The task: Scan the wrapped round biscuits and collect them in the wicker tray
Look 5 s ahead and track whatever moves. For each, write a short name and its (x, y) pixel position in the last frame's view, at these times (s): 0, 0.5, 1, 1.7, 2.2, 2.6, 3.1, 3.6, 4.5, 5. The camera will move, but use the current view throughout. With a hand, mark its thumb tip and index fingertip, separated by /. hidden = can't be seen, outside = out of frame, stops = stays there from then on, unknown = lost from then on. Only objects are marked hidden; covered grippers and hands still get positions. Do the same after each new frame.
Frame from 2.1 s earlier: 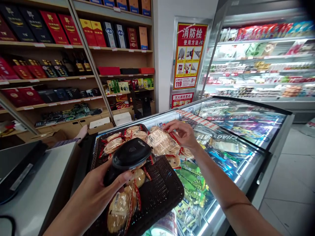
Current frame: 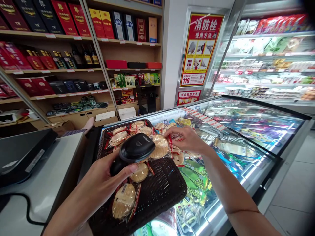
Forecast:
black handheld barcode scanner: (135, 150) (137, 152) (128, 144) (120, 140) (134, 150) (127, 144) (122, 143) (123, 143) (128, 144) (126, 144)
wrapped round biscuit: (158, 146) (167, 143) (172, 134) hidden hidden hidden hidden hidden hidden hidden
wrapped round biscuit: (124, 201) (124, 201) (124, 201) (149, 160) (160, 141) (170, 130) (167, 130) hidden hidden hidden
wrapped round biscuit: hidden hidden hidden hidden hidden hidden (150, 148) (149, 147) (172, 121) (177, 128)
left hand: (132, 172)/(131, 167) (136, 172)/(129, 174) (133, 163)/(124, 168) (127, 155)/(123, 157) (131, 170)/(123, 176) (131, 164)/(124, 167) (128, 155)/(122, 157) (128, 155)/(123, 158) (132, 161)/(123, 168) (129, 158)/(124, 156)
right hand: (172, 140)/(164, 139) (180, 135)/(170, 135) (180, 134)/(177, 134) (161, 148)/(152, 151) (173, 135)/(164, 134) (178, 128)/(173, 124) (148, 148)/(146, 149) (155, 145)/(158, 148) (180, 120)/(183, 120) (187, 126)/(185, 127)

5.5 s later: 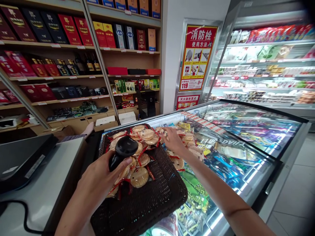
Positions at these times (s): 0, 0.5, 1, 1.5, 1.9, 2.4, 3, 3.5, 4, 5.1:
black handheld barcode scanner: (125, 149) (127, 149) (129, 149) (129, 149) (129, 149) (135, 152) (126, 147) (124, 147) stops
wrapped round biscuit: (153, 140) (151, 141) (148, 141) (146, 142) (155, 137) (160, 140) (177, 128) (178, 133) (178, 133) hidden
wrapped round biscuit: hidden hidden hidden hidden hidden hidden (145, 145) (144, 146) (151, 139) (179, 136)
left hand: (131, 156)/(121, 156) (132, 158)/(124, 157) (132, 160)/(127, 160) (132, 160)/(127, 158) (131, 160)/(127, 159) (135, 165)/(132, 163) (132, 158)/(126, 162) (131, 155)/(123, 155) (131, 156)/(123, 157) (127, 157)/(122, 157)
right hand: (161, 135)/(161, 129) (159, 136)/(157, 137) (154, 142)/(155, 140) (151, 144)/(147, 144) (160, 137)/(159, 139) (166, 132)/(165, 131) (186, 125)/(184, 124) (150, 150)/(146, 140) (156, 139)/(157, 139) (183, 131)/(187, 128)

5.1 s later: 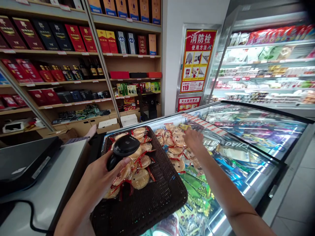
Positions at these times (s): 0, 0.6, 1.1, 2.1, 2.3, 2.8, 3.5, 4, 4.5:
black handheld barcode scanner: (124, 148) (126, 148) (128, 151) (132, 155) (132, 154) (128, 149) (123, 151) (125, 150) (129, 151)
wrapped round biscuit: (146, 147) (146, 148) (149, 144) (152, 149) (153, 149) (172, 138) hidden hidden hidden
wrapped round biscuit: hidden hidden hidden hidden hidden hidden (144, 161) (144, 163) (152, 148)
left hand: (128, 159)/(123, 158) (131, 158)/(125, 157) (132, 162)/(127, 161) (135, 167)/(132, 165) (133, 168)/(130, 170) (130, 162)/(125, 164) (129, 158)/(118, 160) (131, 157)/(121, 160) (133, 160)/(125, 164)
right hand: (183, 133)/(187, 129) (147, 158)/(141, 154) (160, 140)/(155, 143) (164, 138)/(163, 143) (164, 138)/(163, 143) (181, 132)/(176, 132) (144, 180)/(141, 163) (141, 171)/(134, 170) (157, 143)/(158, 142)

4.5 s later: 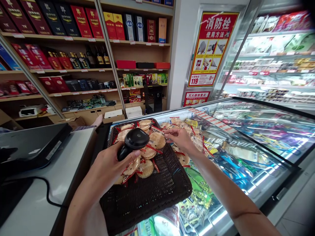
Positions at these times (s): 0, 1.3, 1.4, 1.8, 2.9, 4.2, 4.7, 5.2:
wrapped round biscuit: (157, 140) (184, 131) (184, 131) (184, 131) hidden hidden hidden hidden
wrapped round biscuit: (148, 152) (148, 152) (148, 152) (149, 152) (156, 127) (166, 129) (187, 130) (186, 132)
left hand: (140, 150)/(131, 153) (140, 152)/(133, 155) (141, 152)/(134, 153) (141, 152)/(136, 149) (142, 152)/(136, 151) (144, 153)/(137, 155) (139, 152)/(133, 153) (141, 151)/(133, 154)
right hand: (163, 135)/(163, 135) (161, 142)/(161, 140) (153, 159)/(149, 150) (157, 156)/(151, 155) (165, 132)/(164, 134) (178, 126)/(174, 126) (200, 124)/(195, 123) (167, 138)/(164, 139)

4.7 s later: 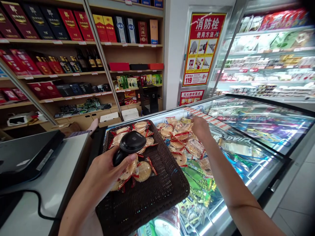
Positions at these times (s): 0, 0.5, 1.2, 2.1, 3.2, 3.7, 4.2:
wrapped round biscuit: (183, 130) (182, 133) (180, 137) (180, 137) hidden hidden hidden
wrapped round biscuit: (143, 171) (143, 171) (142, 174) (144, 181) stops
wrapped round biscuit: (149, 141) (149, 141) (149, 141) (149, 141) (152, 138) (151, 134) (151, 132)
left hand: (134, 156)/(128, 157) (136, 155)/(129, 159) (138, 157)/(132, 153) (136, 152)/(127, 153) (137, 154)/(130, 150) (138, 156)/(130, 155) (136, 154)/(128, 155)
right hand: (195, 123)/(190, 122) (164, 139)/(160, 141) (149, 182)/(145, 173) (155, 152)/(151, 150) (161, 139)/(158, 137) (159, 135)/(160, 135) (164, 133)/(159, 134)

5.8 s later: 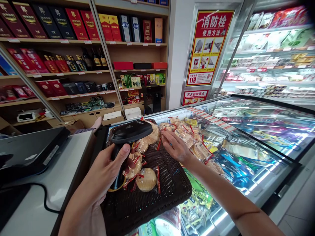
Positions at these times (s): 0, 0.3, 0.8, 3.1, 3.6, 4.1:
wrapped round biscuit: (152, 134) (154, 125) (156, 124) (193, 122) hidden hidden
left hand: (135, 147)/(132, 153) (135, 146)/(133, 147) (135, 147)/(128, 156) unknown
right hand: (164, 141)/(160, 142) (167, 137)/(163, 137) (167, 136)/(163, 136) (200, 119)/(202, 116) (180, 127)/(178, 125) (144, 158)/(136, 159)

